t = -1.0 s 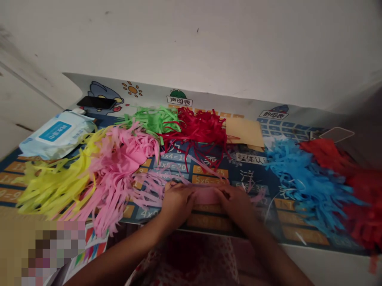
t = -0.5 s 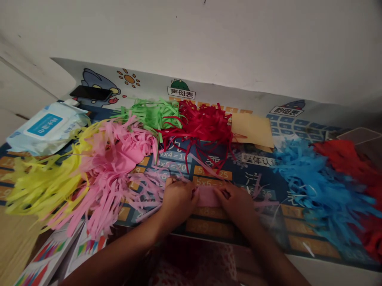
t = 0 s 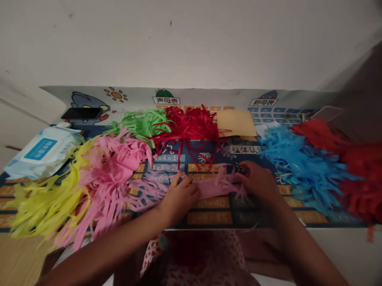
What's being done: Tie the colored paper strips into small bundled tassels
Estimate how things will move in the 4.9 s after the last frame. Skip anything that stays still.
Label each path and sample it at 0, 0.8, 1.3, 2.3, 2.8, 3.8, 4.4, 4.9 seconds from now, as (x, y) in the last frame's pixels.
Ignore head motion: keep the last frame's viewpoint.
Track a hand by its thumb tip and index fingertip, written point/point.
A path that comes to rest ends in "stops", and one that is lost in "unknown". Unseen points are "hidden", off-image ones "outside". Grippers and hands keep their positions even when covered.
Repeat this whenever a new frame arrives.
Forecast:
pink fringed paper sheet: (209, 187) (204, 186) (201, 184) (204, 183) (202, 183) (203, 181) (201, 185) (202, 186)
left hand: (194, 193)/(198, 195) (199, 194)/(202, 190) (191, 186)/(191, 190) (198, 189)/(199, 186) (189, 183)/(189, 184) (195, 184)/(197, 183) (188, 189)/(194, 187) (192, 187)/(192, 188)
right hand: (234, 174)/(236, 170) (212, 193)/(207, 188) (214, 178)/(214, 181) (214, 183)/(211, 183) (215, 185)/(216, 186) (213, 182)/(213, 183) (215, 185)/(215, 187) (216, 184)/(218, 186)

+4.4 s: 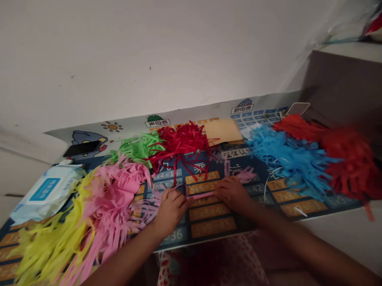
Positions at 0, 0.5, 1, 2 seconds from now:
pink fringed paper sheet: (201, 195) (202, 195) (205, 195) (207, 238)
left hand: (188, 201)/(194, 199) (191, 198)/(192, 199) (198, 200)/(202, 201) (193, 222)/(200, 220)
right hand: (214, 192)/(215, 195) (215, 192)/(218, 193) (211, 194)/(213, 196) (201, 220)/(207, 223)

